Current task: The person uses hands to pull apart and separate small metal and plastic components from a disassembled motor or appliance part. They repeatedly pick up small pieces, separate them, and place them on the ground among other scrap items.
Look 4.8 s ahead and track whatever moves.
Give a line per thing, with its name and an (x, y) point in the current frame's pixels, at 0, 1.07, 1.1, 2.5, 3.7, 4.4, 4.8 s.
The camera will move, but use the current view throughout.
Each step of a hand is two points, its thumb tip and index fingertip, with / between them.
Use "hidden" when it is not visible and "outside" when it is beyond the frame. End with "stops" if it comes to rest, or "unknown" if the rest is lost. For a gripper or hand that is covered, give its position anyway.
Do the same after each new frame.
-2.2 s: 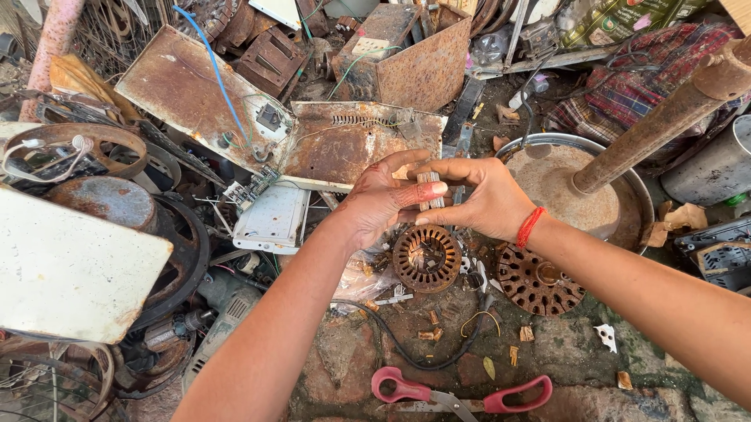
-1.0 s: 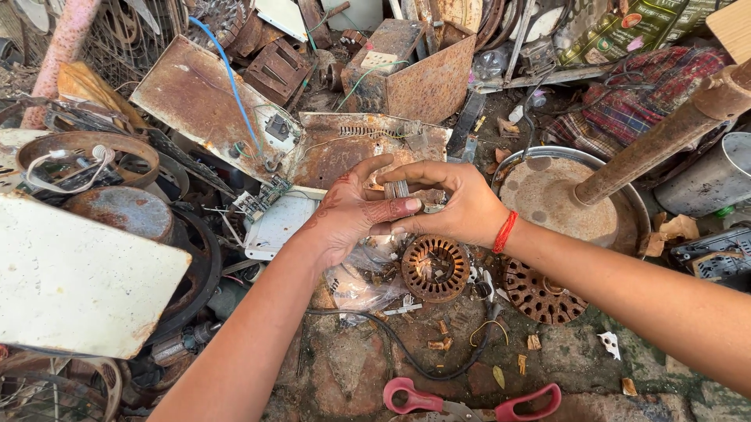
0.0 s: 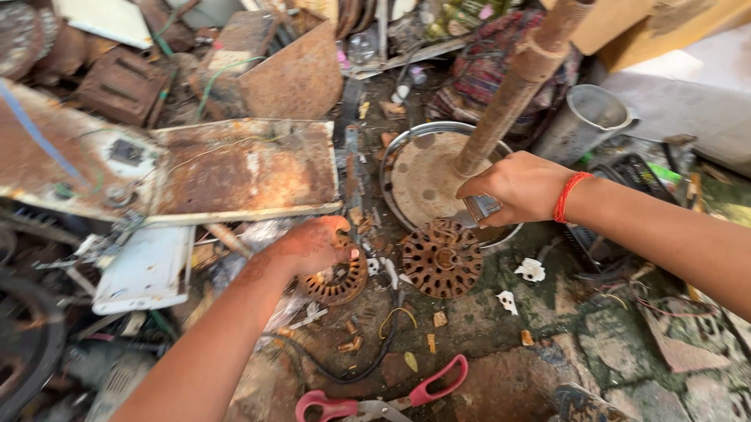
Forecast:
thick stack of metal laminations: (480, 207) (120, 267) (119, 268) hidden hidden hidden hidden
left hand: (357, 253)/(345, 232) (111, 289)/(107, 264) (109, 290)/(107, 265) outside outside outside (294, 269)/(285, 248)
right hand: (488, 227)/(457, 191) (93, 327)/(53, 259) (93, 328)/(53, 257) (211, 349)/(203, 314) (300, 267)/(295, 241) (325, 255)/(318, 232) (371, 234)/(365, 211)

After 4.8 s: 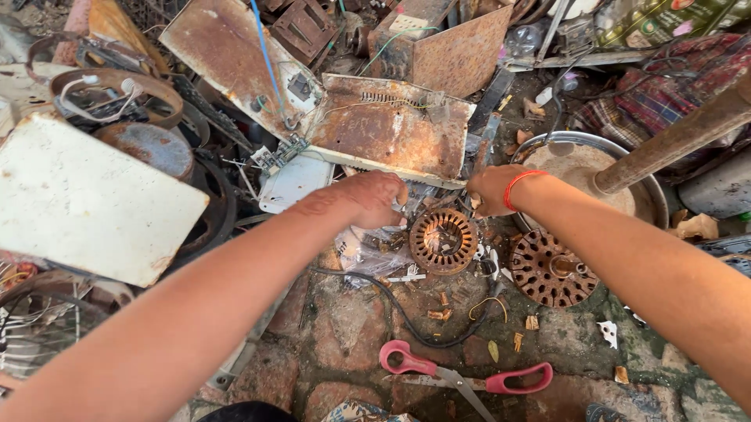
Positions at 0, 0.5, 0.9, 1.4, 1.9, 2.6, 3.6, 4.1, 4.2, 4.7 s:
rusty slotted stator ring with open centre: (444, 240) (443, 238) (441, 228) (404, 206) (359, 228) (353, 229) stops
small bunch of thin metal strips: hidden hidden hidden hidden hidden (404, 230) (440, 209) (433, 212) (433, 213) (438, 218)
left hand: (406, 226)/(400, 205) (439, 261)/(443, 246) (447, 257)/(438, 232) (421, 223)/(389, 217) (348, 267)/(363, 240) (411, 243)/(406, 233) (435, 203)/(433, 201) (435, 220)/(435, 204) (435, 224)/(435, 207) (440, 225)/(439, 212)
right hand: (477, 219)/(475, 197) (479, 228)/(479, 213) (501, 216)/(500, 203) (472, 223)/(476, 217) (443, 244)/(445, 230) (448, 236)/(448, 233) (445, 205)/(438, 208) (444, 213)/(434, 208) (445, 211)/(434, 208) (443, 200)/(435, 208)

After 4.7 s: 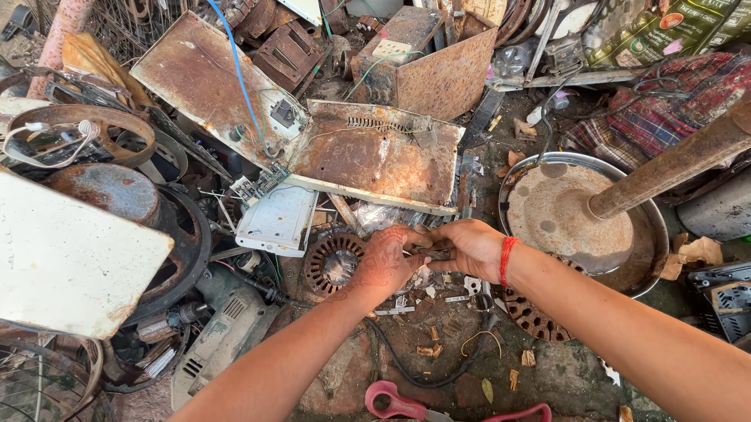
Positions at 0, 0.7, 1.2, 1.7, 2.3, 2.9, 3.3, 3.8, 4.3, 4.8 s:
small bunch of thin metal strips: (427, 251) (426, 248) (417, 244) (417, 236) (428, 205) (432, 200) (419, 226) (410, 253) (412, 260) (416, 261)
left hand: (428, 259)/(428, 244) (423, 248)/(421, 241) (411, 243)/(416, 243) (415, 230)/(414, 227) (434, 196)/(430, 198) (441, 190)/(442, 192) (427, 218)/(424, 222) (415, 248)/(415, 250) (417, 255)/(415, 255) (422, 254)/(418, 254)
right hand: (432, 231)/(423, 240) (434, 230)/(425, 238) (427, 241)/(417, 238) (426, 239)/(418, 232) (443, 201)/(433, 201) (444, 205)/(443, 205) (453, 291)/(449, 282) (469, 301)/(466, 295) (470, 301)/(471, 296) (463, 302)/(458, 291)

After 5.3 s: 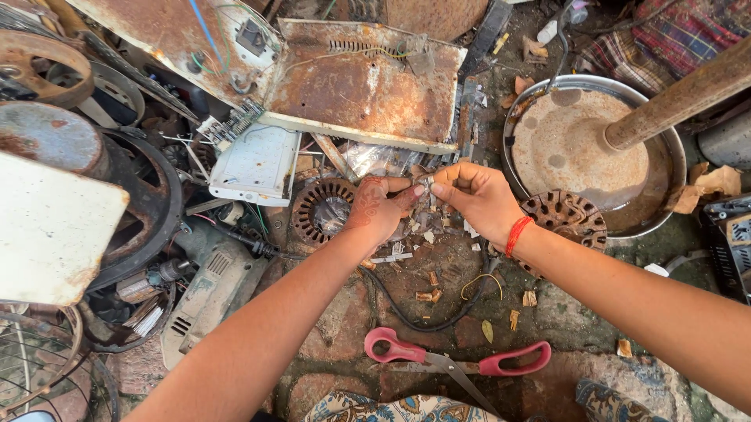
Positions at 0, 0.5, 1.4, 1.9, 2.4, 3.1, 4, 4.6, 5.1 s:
small bunch of thin metal strips: (424, 186) (400, 144) (393, 189) stops
left hand: (423, 190)/(417, 191) (402, 141)/(402, 143) (395, 180)/(397, 188) (394, 187)/(395, 189) (394, 192)/(388, 193) (396, 191)/(389, 189) (396, 189)/(401, 190) stops
right hand: (436, 189)/(433, 187) (412, 144)/(402, 131) (427, 214)/(418, 205) (430, 211)/(429, 205) (411, 203)/(409, 197) (401, 214)/(407, 194) (406, 193)/(409, 182) (403, 201)/(397, 183) (401, 211)/(392, 189)

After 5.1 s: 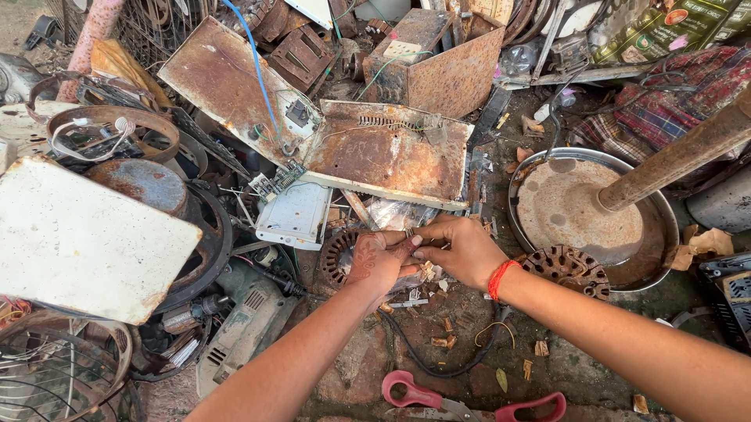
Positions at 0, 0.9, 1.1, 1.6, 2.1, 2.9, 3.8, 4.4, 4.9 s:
small bunch of thin metal strips: (414, 240) (417, 242) (410, 239) (421, 241) (421, 242) (423, 239) (422, 217) (446, 185) (498, 155)
left hand: (417, 239)/(418, 240) (416, 231)/(416, 237) (411, 228)/(410, 231) (421, 236)/(415, 240) (419, 240)/(415, 248) (419, 236)/(417, 244) (427, 210)/(426, 215) (455, 178)/(448, 186) (507, 138)/(498, 155)
right hand: (419, 256)/(411, 236) (427, 258)/(423, 238) (429, 267)/(422, 250) (430, 244)/(424, 247) (429, 247)/(430, 254) (433, 237)/(436, 243) (431, 217)/(424, 221) (453, 194)/(444, 191) (508, 156)/(498, 159)

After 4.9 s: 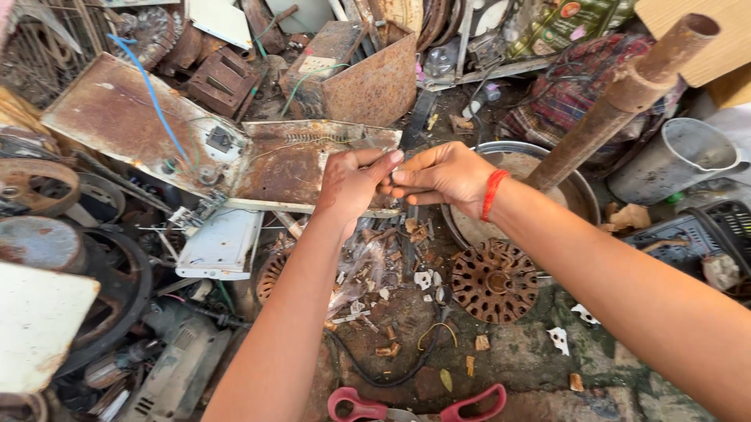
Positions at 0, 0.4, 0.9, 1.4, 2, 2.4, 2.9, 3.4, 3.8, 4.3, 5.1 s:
small bunch of thin metal strips: (393, 171) (406, 203) (392, 194) (371, 207) (337, 233) (332, 248) (337, 258) (365, 273) (361, 272) (363, 270) (368, 280)
left hand: (399, 155)/(397, 171) (406, 188)/(409, 200) (387, 185)/(394, 192) (366, 196)/(371, 199) (334, 217)/(338, 221) (328, 235)/(334, 238) (333, 245)/(339, 248) (364, 264)/(365, 268) (356, 259)/(362, 266) (360, 261)/(367, 265) (367, 270)/(372, 274)
right hand: (401, 172)/(393, 175) (412, 201)/(415, 201) (403, 194)/(407, 197) (379, 210)/(380, 210) (360, 253)/(359, 254) (374, 328)/(371, 310) (371, 319)/(376, 317) (371, 274)/(372, 269) (369, 281)/(361, 268) (371, 271)/(368, 265) (369, 308)/(351, 259)

